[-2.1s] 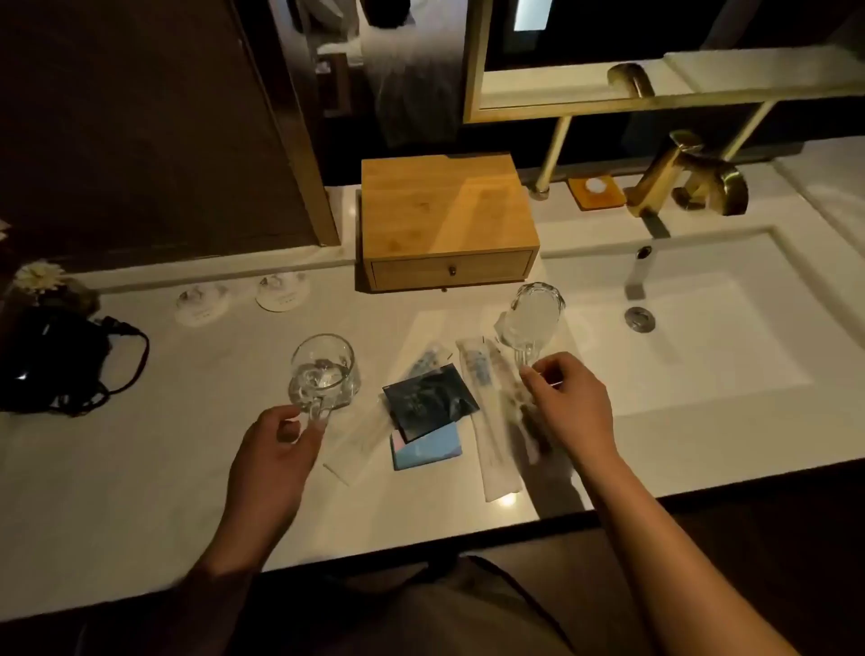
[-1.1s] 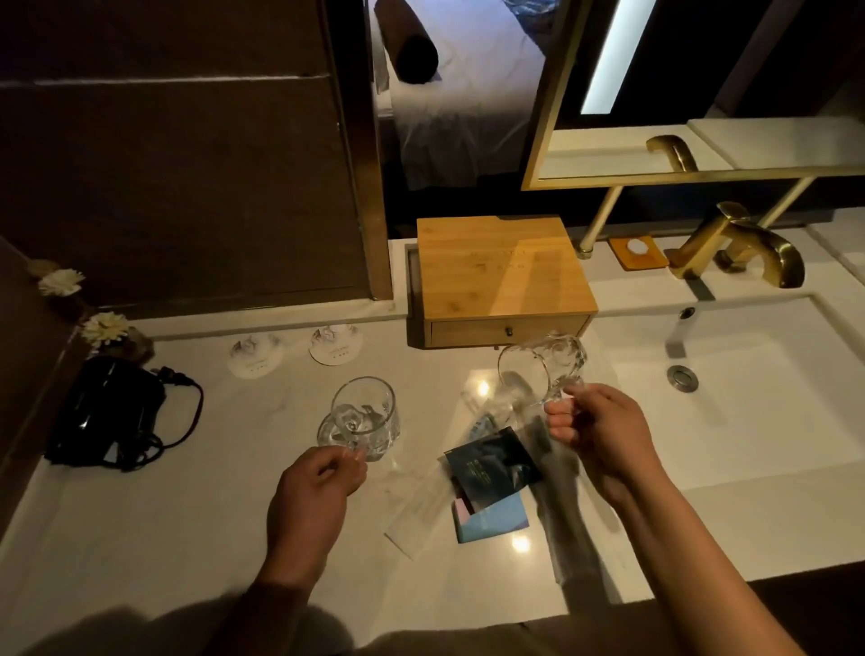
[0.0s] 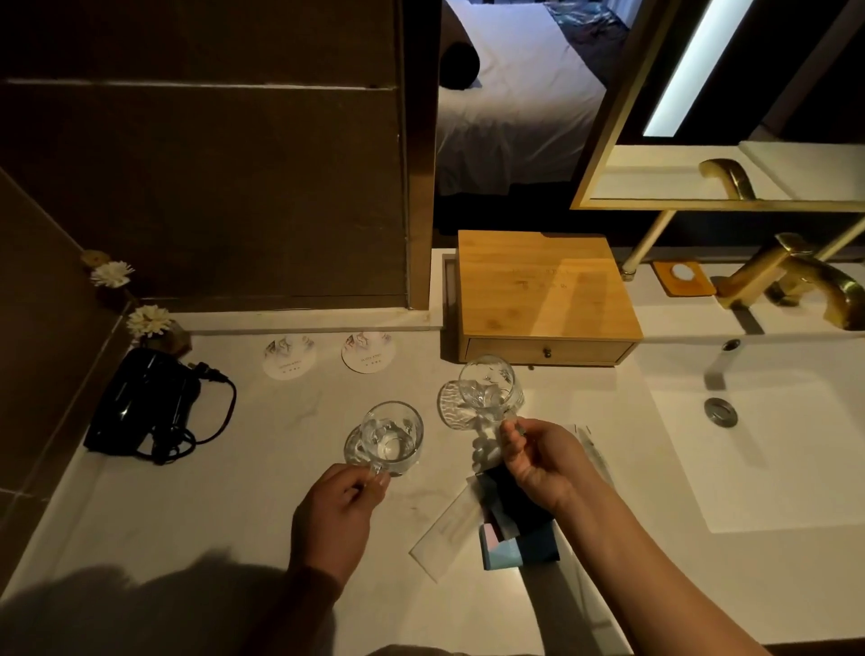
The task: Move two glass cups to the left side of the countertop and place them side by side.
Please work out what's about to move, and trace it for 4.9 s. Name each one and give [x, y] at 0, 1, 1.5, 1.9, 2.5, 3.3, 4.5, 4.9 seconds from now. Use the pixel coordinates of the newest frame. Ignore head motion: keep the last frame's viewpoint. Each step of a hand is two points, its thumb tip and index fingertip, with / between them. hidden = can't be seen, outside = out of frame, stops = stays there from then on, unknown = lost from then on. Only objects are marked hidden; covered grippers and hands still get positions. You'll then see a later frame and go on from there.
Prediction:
clear glass cup with handle: [391, 437] [394, 432] [395, 433] [396, 433] [331, 427] [254, 342] [278, 336] [276, 335]
clear glass cup with handle: [491, 390] [515, 393] [514, 392] [515, 393] [466, 395] [372, 337] [366, 327] [363, 332]
left hand: [384, 479]/[381, 484] [386, 472]/[384, 481] [385, 468]/[386, 478] [388, 465]/[390, 478] [317, 466]/[323, 472] [246, 369]/[245, 374] [273, 359]/[273, 368] [269, 363]/[265, 367]
right hand: [507, 427]/[502, 421] [530, 429]/[513, 438] [514, 421]/[528, 435] [520, 419]/[528, 433] [479, 419]/[486, 433] [375, 357]/[381, 370] [366, 344]/[373, 358] [358, 354]/[365, 364]

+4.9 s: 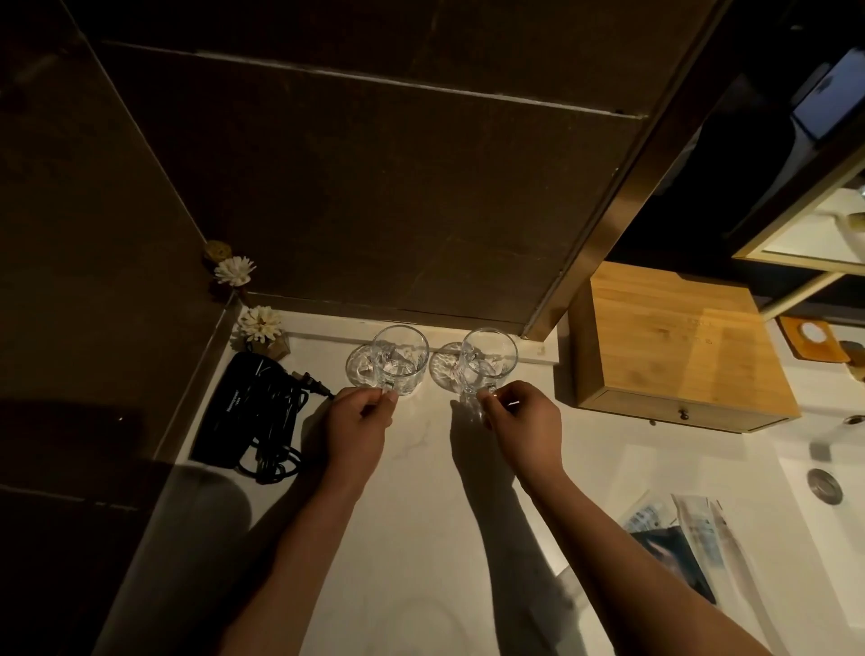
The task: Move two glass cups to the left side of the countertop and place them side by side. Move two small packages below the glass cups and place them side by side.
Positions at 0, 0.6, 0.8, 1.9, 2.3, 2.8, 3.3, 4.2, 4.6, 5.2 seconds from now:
small black packet: [672, 553] [672, 553] [672, 553] [672, 553] [672, 553] [672, 553] [672, 553] [630, 539] [547, 528] [355, 544]
small blue and pink packet: [626, 618] [626, 618] [626, 618] [626, 618] [626, 618] [626, 618] [626, 618] [613, 609] [623, 560] [456, 462]
left hand: [393, 391]/[396, 399] [388, 392]/[394, 392] [385, 392]/[390, 392] [397, 397]/[401, 401] [396, 403]/[389, 398] [456, 522]/[457, 524] [656, 588]/[640, 541] [585, 531]/[588, 530] [503, 513]/[506, 510] [317, 559]/[318, 549]
right hand: [484, 390]/[487, 401] [480, 394]/[484, 405] [480, 395]/[483, 406] [480, 397]/[485, 405] [482, 398]/[487, 407] [564, 477]/[558, 478] [756, 591]/[749, 575] outside/[657, 615] [656, 626]/[663, 571] [458, 503]/[466, 468]

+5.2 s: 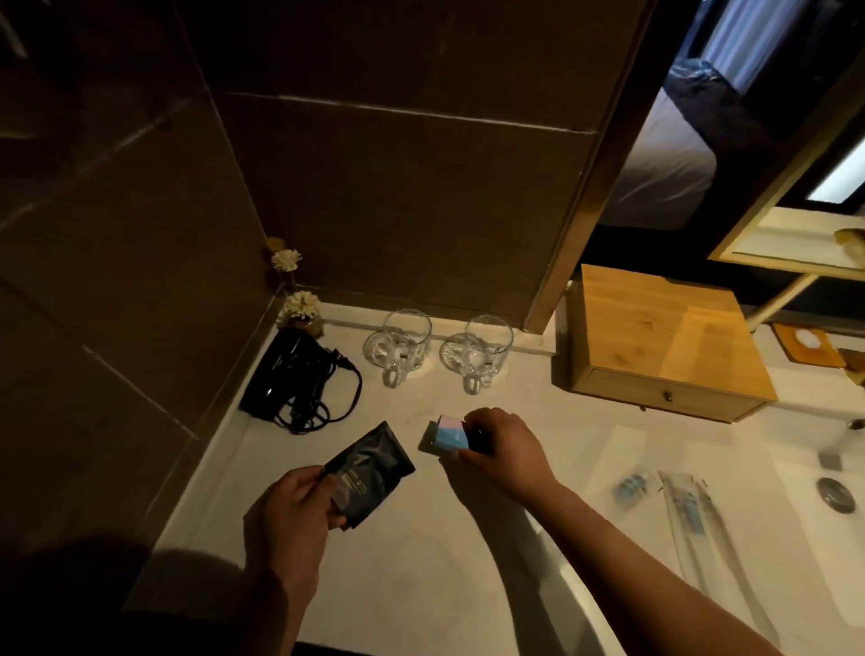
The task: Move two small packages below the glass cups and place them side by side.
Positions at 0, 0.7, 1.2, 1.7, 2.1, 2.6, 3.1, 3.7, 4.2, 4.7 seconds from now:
small black packet: [366, 472] [500, 441] [513, 429] [497, 438] [488, 435] [472, 424] [471, 413] stops
small blue and pink packet: [459, 436] [441, 428] [421, 442] [424, 443] [414, 428] [409, 423] [404, 415] stops
left hand: [335, 484]/[336, 473] [438, 441]/[434, 417] [439, 458]/[405, 417] [428, 471]/[426, 429] [424, 469]/[427, 438] [399, 477]/[413, 439] [386, 465]/[400, 426] [390, 457]/[400, 420] [390, 461]/[399, 422] [393, 453]/[401, 417]
right hand: [455, 451]/[464, 426] [537, 431]/[532, 429] [541, 448]/[553, 439] [488, 462]/[506, 433] [484, 474]/[486, 445] [466, 459]/[472, 428] [460, 445]/[469, 416] [465, 445]/[474, 416] stops

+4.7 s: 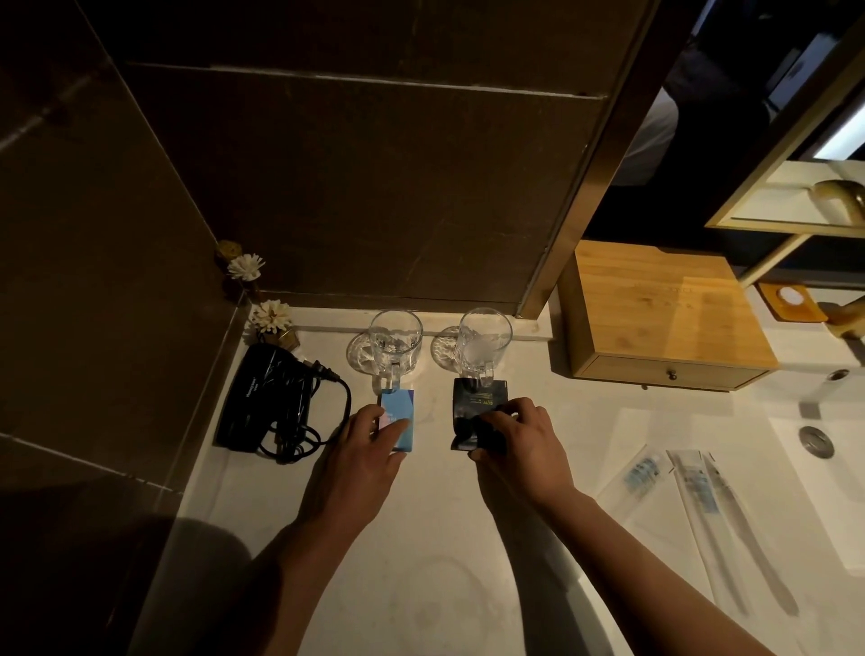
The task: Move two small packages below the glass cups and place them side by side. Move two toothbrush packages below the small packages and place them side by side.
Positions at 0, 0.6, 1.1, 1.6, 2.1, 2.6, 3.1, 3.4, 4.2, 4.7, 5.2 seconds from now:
toothbrush in translucent wrapper: [615, 500] [615, 500] [615, 500] [624, 505] [592, 509] [472, 499] [339, 543] [380, 576] [377, 574] [375, 568] [375, 564]
toothbrush in translucent wrapper: [711, 536] [711, 536] [711, 536] [717, 553] [720, 552] [599, 525] [505, 548] [503, 562] [487, 568] [492, 564] [493, 560]
left hand: [396, 468]/[399, 429] [462, 466]/[469, 438] [610, 545]/[611, 508] [627, 535]/[607, 504] [585, 520]/[592, 519] [461, 518]/[466, 496] [329, 591]/[335, 556] [402, 583]/[377, 542] [399, 581]/[372, 524] [396, 584]/[399, 528] [388, 574]/[388, 521]
right hand: [474, 453]/[482, 416] [535, 446]/[540, 421] [729, 550]/[733, 524] [755, 567]/[778, 550] [729, 551]/[730, 559] [607, 533]/[603, 525] [503, 558]/[506, 545] [506, 568]/[510, 548] [478, 581]/[496, 564] [479, 575]/[498, 549] [482, 551]/[501, 544]

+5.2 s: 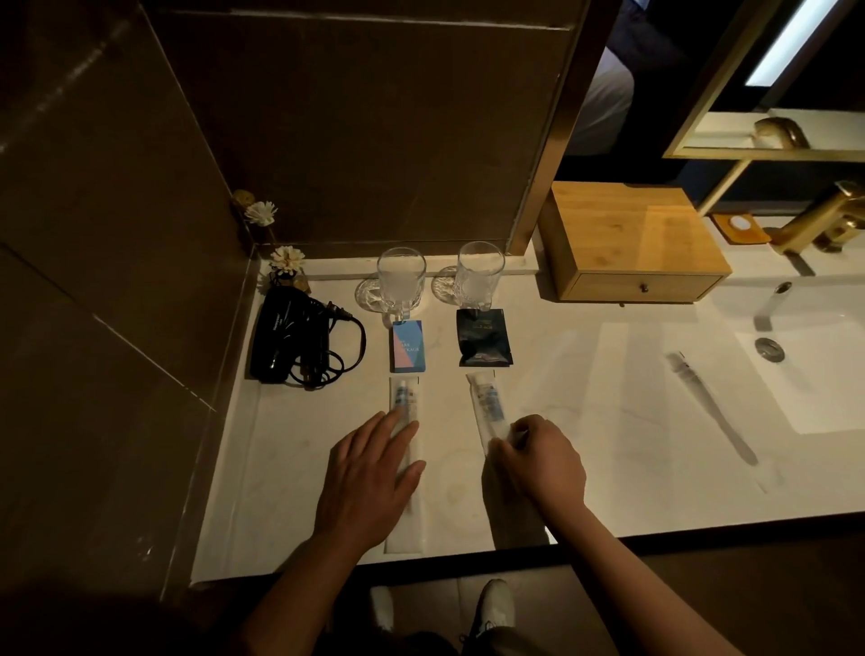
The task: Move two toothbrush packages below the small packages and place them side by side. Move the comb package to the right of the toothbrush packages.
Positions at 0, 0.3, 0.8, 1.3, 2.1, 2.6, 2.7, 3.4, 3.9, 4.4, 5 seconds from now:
toothbrush in translucent wrapper: [506, 450] [503, 448] [508, 458] [468, 458] stops
comb in translucent wrapper: [715, 411] [715, 411] [715, 411] [715, 411] [715, 411] [715, 411] [715, 411] [667, 415] [564, 460] [544, 451] [520, 446]
left hand: [419, 461]/[413, 425] [416, 464]/[409, 431] [410, 466]/[407, 433] [410, 464]/[406, 434] [408, 461]/[405, 432] [405, 457]/[400, 430] [398, 454]/[394, 427] [378, 429]/[371, 404] stops
right hand: [497, 438]/[512, 433] [501, 436]/[510, 441] [499, 448]/[500, 442] [455, 441]/[467, 426] [457, 440]/[468, 426] [488, 428]/[496, 420] [526, 425]/[534, 418] [671, 435]/[662, 423] [565, 445]/[569, 418] [542, 435]/[542, 431] [518, 433]/[519, 435]

